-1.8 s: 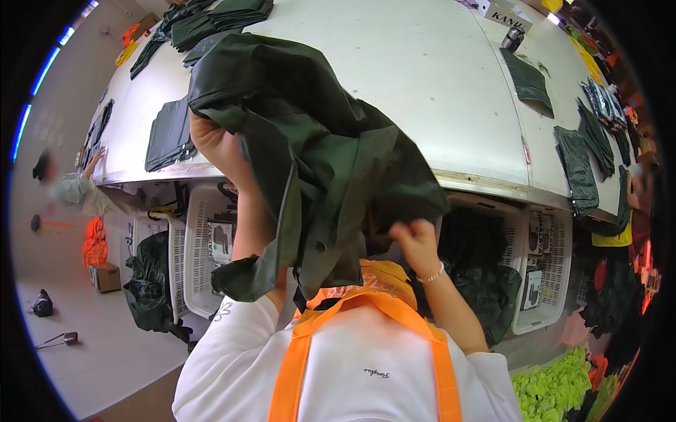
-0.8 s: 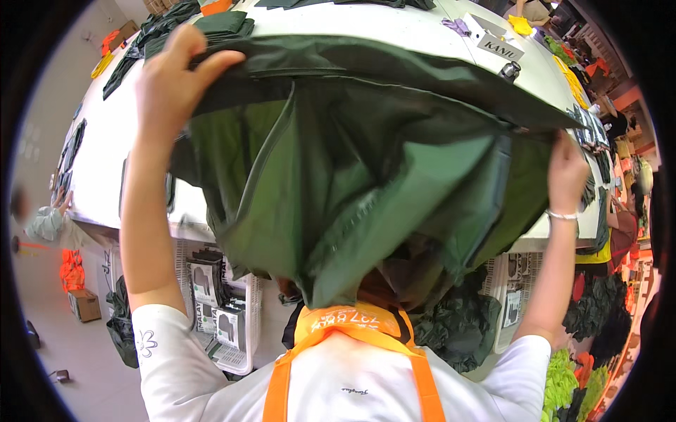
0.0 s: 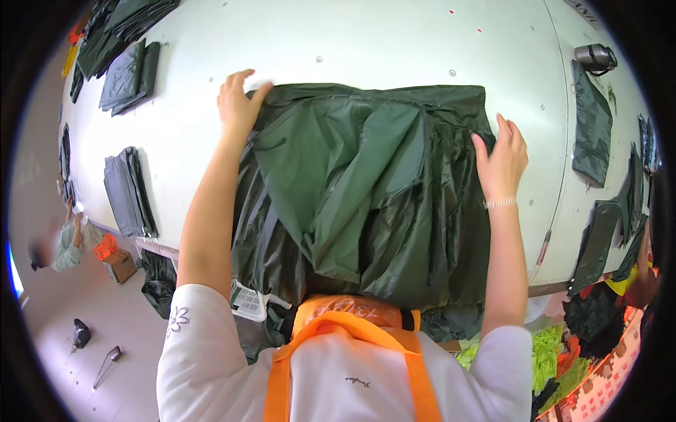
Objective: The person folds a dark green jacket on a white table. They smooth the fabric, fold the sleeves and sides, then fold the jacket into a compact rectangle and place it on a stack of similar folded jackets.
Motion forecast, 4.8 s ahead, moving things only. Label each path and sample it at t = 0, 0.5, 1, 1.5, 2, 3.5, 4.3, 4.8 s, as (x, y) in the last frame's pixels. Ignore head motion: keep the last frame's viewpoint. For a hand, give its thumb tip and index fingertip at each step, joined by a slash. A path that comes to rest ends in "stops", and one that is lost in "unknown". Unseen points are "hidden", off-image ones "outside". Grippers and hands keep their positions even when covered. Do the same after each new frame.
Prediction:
dark green hooded jacket: (364, 190) (330, 201) (339, 216) (337, 228) (345, 234) (349, 230) (327, 230) (360, 212)
left hand: (264, 85)/(247, 77) (337, 259)/(332, 241) (319, 245)/(334, 235) (340, 270)/(343, 257) (341, 266)/(341, 256) (259, 176)/(244, 158) (354, 268)/(356, 264) (249, 146)/(241, 146)
right hand: (486, 129)/(501, 124) (392, 202)/(413, 189) (484, 172)/(488, 164) (371, 236)/(374, 229) (336, 249)/(343, 239) (462, 200)/(470, 209) (447, 167)/(460, 159) (360, 269)/(355, 251)

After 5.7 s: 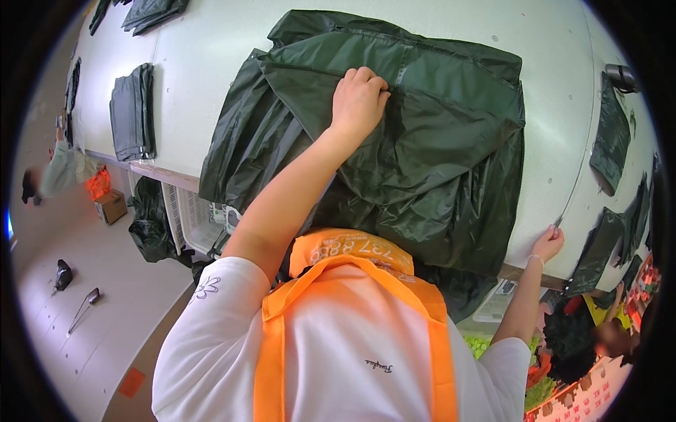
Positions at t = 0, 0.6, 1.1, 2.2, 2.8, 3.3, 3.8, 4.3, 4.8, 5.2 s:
dark green hooded jacket: (375, 142) (362, 133) (355, 132) (343, 130) (337, 132) (335, 129) (335, 123) (334, 127) (320, 126) (323, 127)
small thread snips: (557, 226) (387, 89) (380, 84) (318, 45) (303, 68) (286, 62) (281, 59) (297, 84) (387, 92) (443, 105)
left hand: (387, 94)/(382, 89) (384, 91)/(381, 89) (369, 106)/(364, 104) (315, 72)/(312, 60) (310, 56)/(308, 55) (309, 55)/(309, 55) (310, 54)/(307, 54) (305, 50)/(302, 51) (304, 59)/(302, 56) (277, 60)/(275, 57)
right hand: (554, 225)/(558, 227) (406, 104)/(414, 97) (405, 97)/(413, 92) (333, 55)/(339, 60) (336, 69)/(349, 65) (320, 71)/(337, 66) (321, 71)/(334, 63) (345, 87)/(337, 75) (319, 74)/(332, 83) (328, 64)/(341, 68)

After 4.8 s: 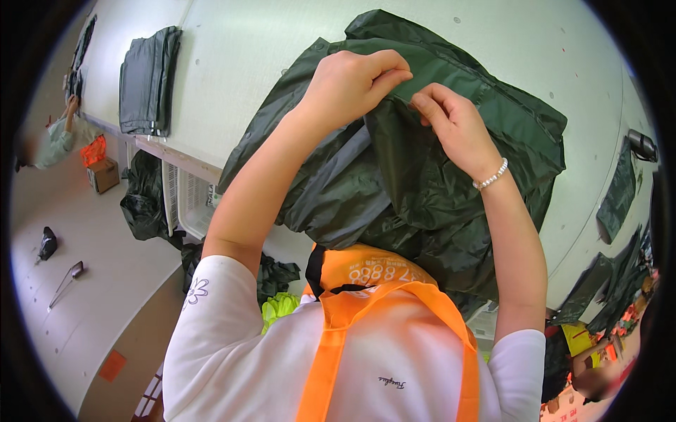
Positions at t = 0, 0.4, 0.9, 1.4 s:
dark green hooded jacket: (401, 153) (401, 153) (415, 158) (442, 166)
small thread snips: (478, 143) (509, 160) (537, 178) (524, 167)
left hand: (401, 76)/(397, 70) (372, 67)/(370, 63) (294, 195)/(280, 199) (492, 147)/(498, 134)
right hand: (414, 98)/(419, 109) (425, 90)/(429, 95) (526, 172)/(527, 175) (520, 161)/(524, 158)

